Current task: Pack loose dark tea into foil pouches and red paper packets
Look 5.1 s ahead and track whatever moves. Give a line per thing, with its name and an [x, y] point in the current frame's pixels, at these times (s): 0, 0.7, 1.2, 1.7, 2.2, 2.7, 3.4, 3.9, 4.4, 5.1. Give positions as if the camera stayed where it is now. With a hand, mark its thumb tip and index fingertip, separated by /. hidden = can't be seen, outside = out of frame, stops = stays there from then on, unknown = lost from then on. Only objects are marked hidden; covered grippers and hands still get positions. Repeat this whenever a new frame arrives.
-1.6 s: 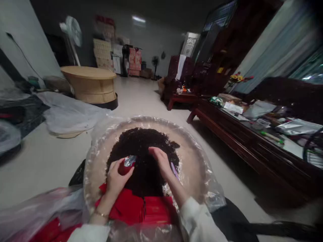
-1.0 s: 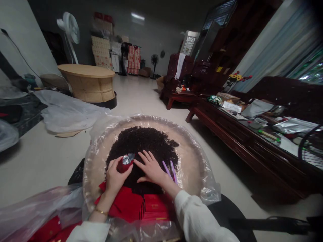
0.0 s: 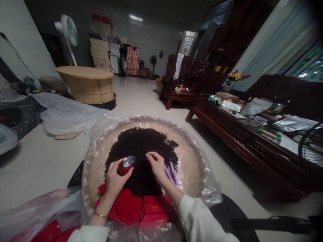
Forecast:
red foil-lined tea pouch: [126, 165] [129, 167] [128, 167] [119, 163] [117, 163] [117, 163] [118, 163] [118, 164] [118, 164] [126, 167]
left hand: [130, 166]/[125, 159] [133, 168]/[129, 160] [131, 168]/[126, 159] [125, 163]/[117, 158] [122, 163]/[114, 158] [123, 163]/[114, 158] [124, 164]/[114, 158] [124, 164]/[115, 159] [124, 163]/[115, 158] [131, 168]/[125, 160]
right hand: [146, 154]/[145, 155] [161, 148]/[151, 146] [156, 149]/[149, 148] [163, 193]/[157, 183] [133, 183]/[128, 181] [128, 175]/[128, 175] [130, 168]/[133, 150] [127, 174]/[128, 162] [130, 165]/[133, 165] [158, 143]/[153, 145]

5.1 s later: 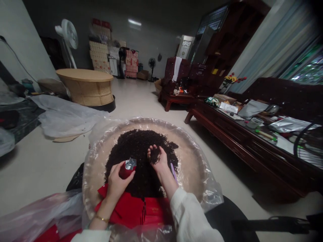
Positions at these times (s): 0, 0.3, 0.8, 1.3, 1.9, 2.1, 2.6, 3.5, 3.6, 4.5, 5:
red foil-lined tea pouch: [127, 169] [132, 170] [131, 171] [120, 166] [106, 166] [106, 165] [105, 162] [111, 164] [111, 164] [112, 166] [121, 169]
left hand: [132, 170]/[126, 162] [135, 172]/[130, 163] [136, 173]/[130, 162] [127, 165]/[117, 159] [114, 162]/[103, 160] [115, 162]/[103, 160] [115, 161]/[105, 162] [120, 162]/[110, 162] [120, 162]/[111, 162] [122, 163]/[112, 162] [129, 167]/[119, 161]
right hand: [158, 145]/[154, 147] [158, 146]/[151, 142] [149, 144]/[133, 149] [137, 166]/[138, 155] [125, 187]/[120, 168] [118, 189]/[115, 176] [119, 177]/[122, 176] [164, 161]/[158, 151] [162, 162]/[156, 152] [145, 156]/[147, 149] [139, 160]/[142, 159]

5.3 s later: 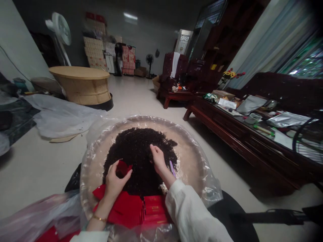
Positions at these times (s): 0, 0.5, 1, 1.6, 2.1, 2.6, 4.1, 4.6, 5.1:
red foil-lined tea pouch: [123, 169] [127, 170] [128, 171] [130, 169] [137, 177] [139, 185] [133, 181] [137, 177] [138, 179]
left hand: [130, 168]/[121, 161] [132, 170]/[126, 161] [132, 172]/[127, 161] [134, 173]/[129, 161] [141, 183]/[141, 176] [145, 186]/[147, 178] [136, 163]/[134, 168] [143, 178]/[142, 170] [144, 177]/[142, 174]
right hand: [150, 145]/[149, 151] [156, 146]/[149, 144] [145, 142]/[130, 147] [136, 162]/[134, 166] [140, 170]/[140, 172] [144, 191]/[143, 181] [138, 167]/[141, 169] [141, 162]/[141, 162] [138, 176]/[145, 174]

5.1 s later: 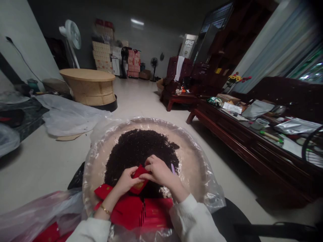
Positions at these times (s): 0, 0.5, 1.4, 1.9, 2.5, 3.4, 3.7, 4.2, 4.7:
red foil-lined tea pouch: [139, 179] [139, 181] [137, 175] [138, 176] [138, 183] [137, 186] [136, 187] [135, 188] [136, 185]
purple handheld heat sealer: [173, 171] [173, 171] [169, 176] [171, 171] [150, 171] [148, 172] [148, 172] [146, 172] [149, 171]
left hand: [145, 178]/[144, 175] [144, 177]/[141, 176] [145, 175]/[144, 171] [146, 178]/[145, 172] [148, 184]/[147, 179] [139, 166]/[142, 165] [139, 166]/[142, 166] [139, 166]/[141, 166] [138, 167]/[146, 176]
right hand: [139, 177]/[146, 176] [138, 169]/[143, 163] [165, 171]/[169, 159] [166, 168]/[165, 156] [149, 174]/[143, 167] [147, 175]/[141, 169] [146, 175]/[141, 169] [146, 175]/[140, 170] [147, 172]/[144, 166]

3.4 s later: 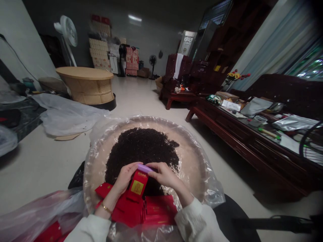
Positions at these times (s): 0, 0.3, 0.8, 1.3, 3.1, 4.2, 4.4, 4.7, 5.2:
red foil-lined tea pouch: [138, 184] [137, 185] [135, 186] [136, 183] [138, 182] [143, 166] outside hidden hidden
purple handheld heat sealer: [148, 170] [148, 170] [147, 171] [150, 169] [174, 173] stops
left hand: [139, 165]/[143, 164] [139, 165]/[142, 165] [139, 164]/[141, 164] [139, 166]/[147, 175] [138, 165]/[147, 177] [124, 158]/[134, 164] [125, 158]/[130, 163] [124, 159]/[127, 160] [125, 160]/[127, 161]
right hand: [148, 174]/[141, 168] [147, 173]/[141, 167] [146, 173]/[141, 168] [147, 170]/[144, 164] [170, 160]/[169, 155] [151, 159]/[153, 165] [131, 173]/[127, 168] [135, 188]/[134, 189] [124, 203]/[123, 193]

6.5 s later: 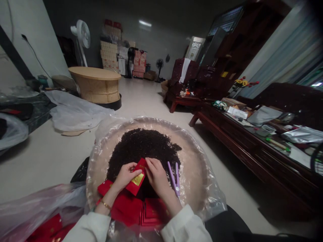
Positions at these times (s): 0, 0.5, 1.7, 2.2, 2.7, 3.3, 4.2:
red foil-lined tea pouch: [137, 177] [137, 181] [141, 179] [140, 179] [144, 170] [135, 165] [122, 157]
left hand: [144, 172]/[142, 168] [143, 169]/[142, 171] [143, 170]/[143, 176] [144, 168]/[143, 173] [140, 174]/[146, 160] [135, 167]/[136, 158] [126, 158]/[120, 153]
right hand: [147, 168]/[142, 158] [146, 169]/[142, 171] [139, 180]/[146, 189] [137, 181]/[131, 184] [151, 159]/[137, 165] [152, 158]/[141, 164] [123, 181]/[124, 170]

